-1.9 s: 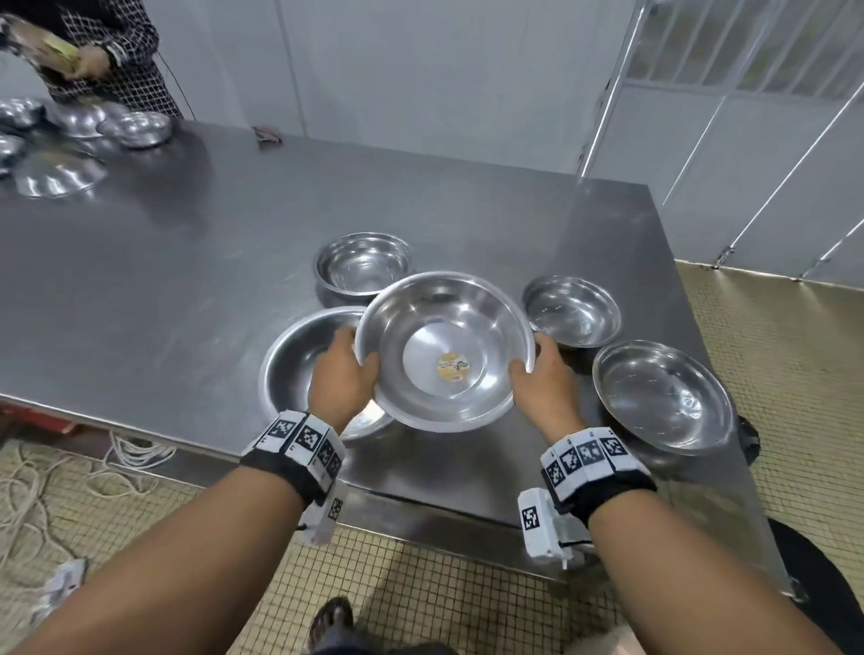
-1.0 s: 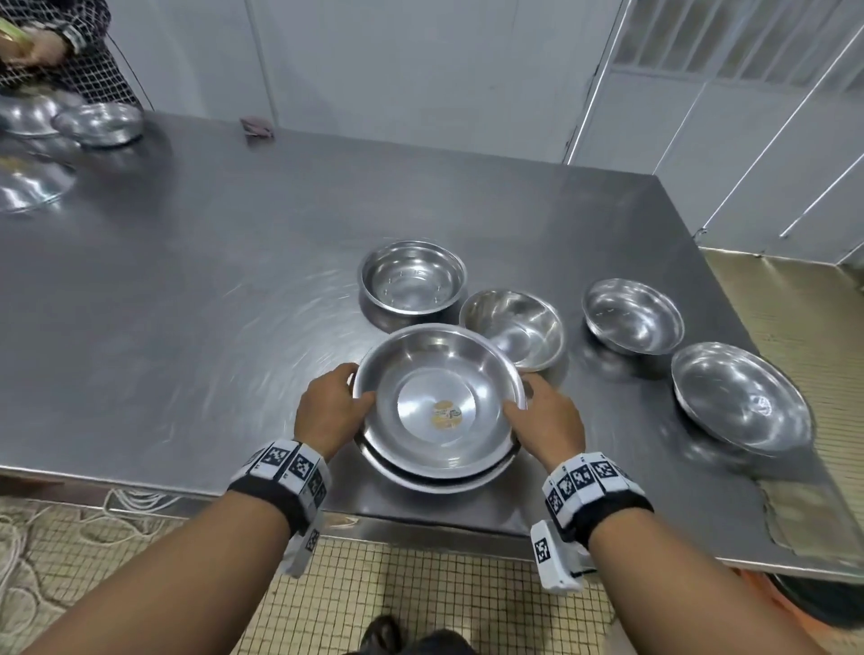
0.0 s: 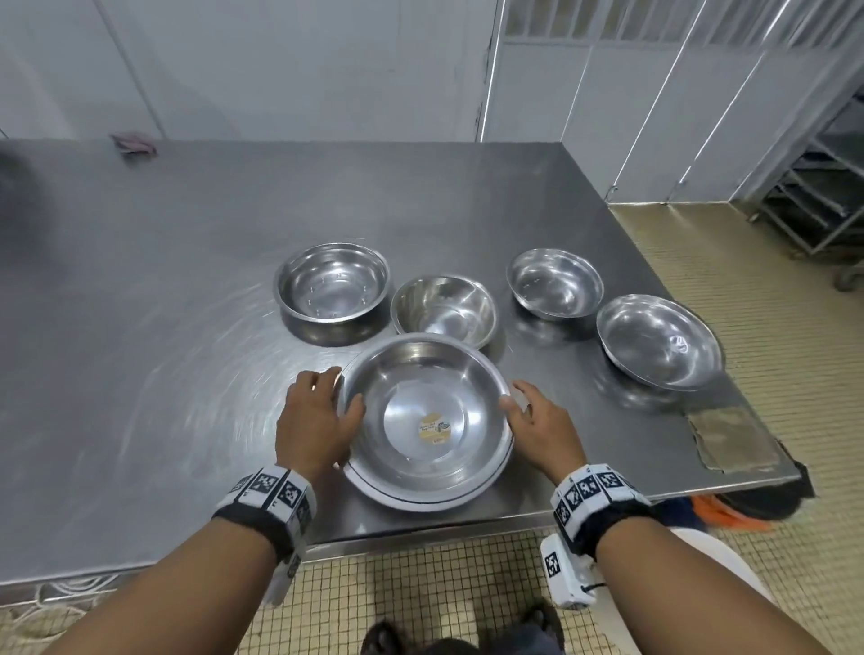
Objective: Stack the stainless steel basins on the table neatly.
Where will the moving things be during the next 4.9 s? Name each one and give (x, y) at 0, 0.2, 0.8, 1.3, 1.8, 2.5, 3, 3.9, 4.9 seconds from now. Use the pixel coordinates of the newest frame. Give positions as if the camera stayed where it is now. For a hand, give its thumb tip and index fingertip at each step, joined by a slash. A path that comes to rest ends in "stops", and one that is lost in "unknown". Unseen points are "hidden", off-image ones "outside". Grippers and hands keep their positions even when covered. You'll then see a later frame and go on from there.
wide shallow steel basin: (659, 343) (659, 343) (658, 342) (669, 352) (517, 313) (424, 413) (424, 421) stops
medium steel basin: (332, 284) (332, 284) (332, 284) (332, 284) (332, 284) (332, 284) (332, 284) (328, 283) (419, 409)
left hand: (358, 399)/(342, 381) (406, 354)/(397, 352) (622, 356)/(586, 339) (628, 363)/(619, 341) (473, 316)/(465, 306) (375, 432)/(360, 442) (321, 363)/(307, 373) (280, 294)/(281, 284) (360, 416)/(354, 430)
right hand: (507, 396)/(509, 384) (565, 373)/(565, 375) (709, 373)/(744, 342) (739, 351)/(738, 351) (582, 295)/(575, 298) (478, 375)/(477, 360) (437, 303)/(437, 301) (382, 263)/(378, 267) (484, 372)/(480, 373)

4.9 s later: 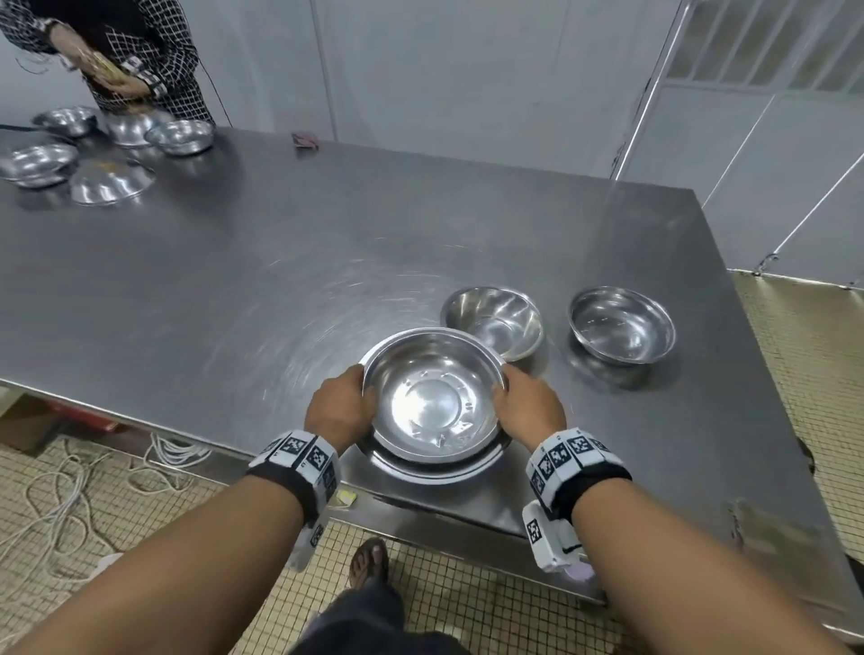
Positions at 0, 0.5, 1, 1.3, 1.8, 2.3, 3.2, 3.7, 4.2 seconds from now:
small shallow steel basin: (622, 325) (622, 325) (622, 325) (622, 325) (618, 328) (581, 278) (433, 396) stops
left hand: (374, 380)/(367, 391) (374, 369)/(365, 370) (479, 295)/(473, 300) (550, 293)/(545, 288) (566, 312)/(571, 307) (536, 258)/(539, 247) (382, 375)/(376, 375) (410, 309)/(404, 305) (452, 312)/(461, 295)
right hand: (498, 379)/(497, 380) (493, 368)/(503, 378) (574, 324)/(575, 343) (639, 338)/(657, 346) (638, 360)/(651, 359) (631, 299)/(638, 286) (493, 390)/(482, 379) (527, 346)/(526, 359) (539, 336)/(540, 330)

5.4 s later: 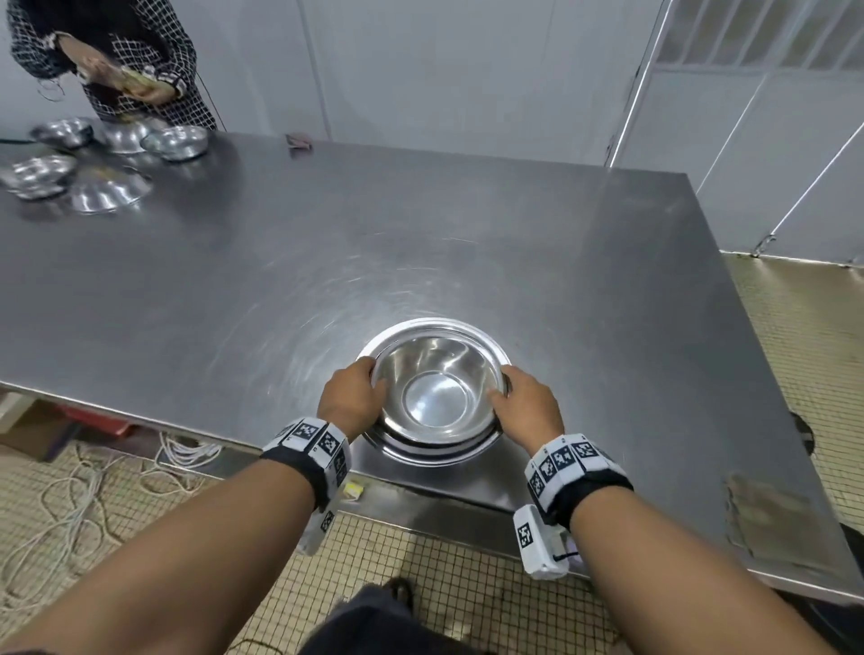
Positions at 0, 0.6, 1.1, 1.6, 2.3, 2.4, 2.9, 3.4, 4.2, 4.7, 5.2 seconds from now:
largest wide-rimmed steel basin: (435, 394) (435, 396) (433, 399) (466, 450) (597, 615) (597, 640) (572, 637) (536, 646) (501, 610) (502, 570) (500, 547)
medium steel basin: (435, 392) (435, 393) (432, 396) (468, 443) (598, 609) (598, 634) (572, 636) (535, 648) (502, 600) (504, 562) (501, 540)
small shallow steel basin: (435, 390) (433, 390) (429, 393) (466, 441) (607, 619) (608, 645) (579, 641) (538, 651) (504, 599) (505, 562) (502, 542)
small deep steel bowl: (435, 386) (434, 386) (431, 389) (467, 435) (606, 611) (607, 636) (578, 637) (538, 647) (505, 594) (506, 559) (502, 538)
left hand: (384, 374)/(376, 368) (382, 378)/(371, 367) (383, 364)/(372, 357) (412, 411)/(406, 394) (534, 574)/(513, 551) (536, 599)/(518, 573) (518, 608)/(499, 587) (488, 607)/(469, 586) (466, 562)/(450, 565) (478, 540)/(465, 539) (474, 519)/(463, 519)
right hand: (494, 386)/(491, 384) (484, 387)/(509, 388) (485, 392)/(510, 400) (538, 430)/(552, 447) (703, 609)/(709, 613) (703, 635)/(707, 637) (664, 640)/(668, 642) (617, 652)/outside (558, 596)/(567, 604) (544, 560)/(545, 571) (536, 537)/(541, 553)

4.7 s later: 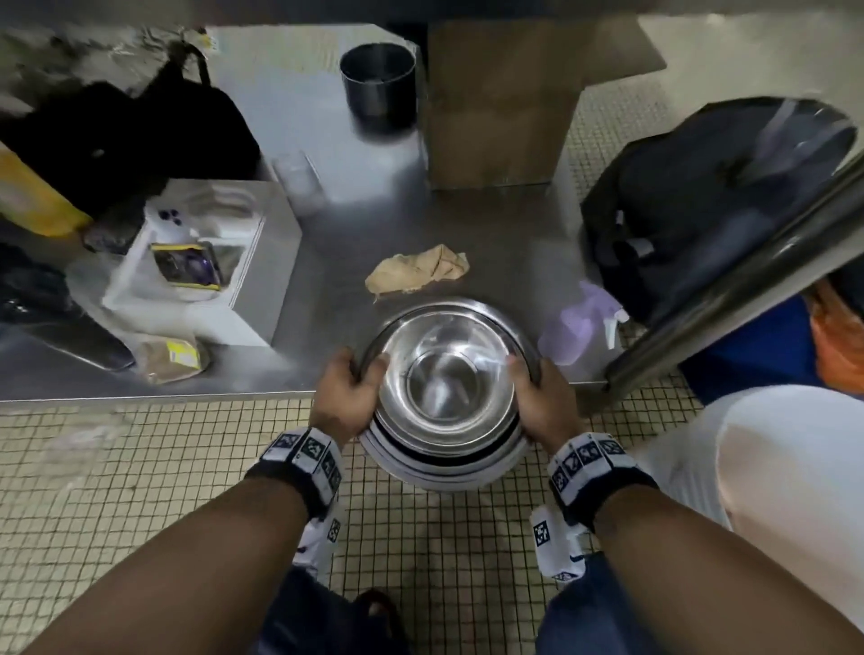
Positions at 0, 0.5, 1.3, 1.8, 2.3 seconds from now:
largest wide-rimmed steel basin: (445, 396) (443, 375) (444, 330) (444, 315) (444, 313)
medium steel basin: (447, 382) (442, 364) (444, 321) (445, 306) (445, 302)
small shallow steel basin: (447, 378) (442, 362) (444, 318) (445, 303) (445, 300)
small deep steel bowl: (447, 373) (442, 357) (444, 314) (445, 299) (444, 296)
left hand: (390, 353)/(373, 363) (391, 340)/(374, 348) (397, 298)/(383, 307) (399, 283)/(382, 289) (396, 277)/(377, 286)
right hand: (511, 356)/(516, 373) (493, 337)/(506, 365) (494, 295)/(506, 305) (494, 280)/(505, 292) (497, 270)/(514, 282)

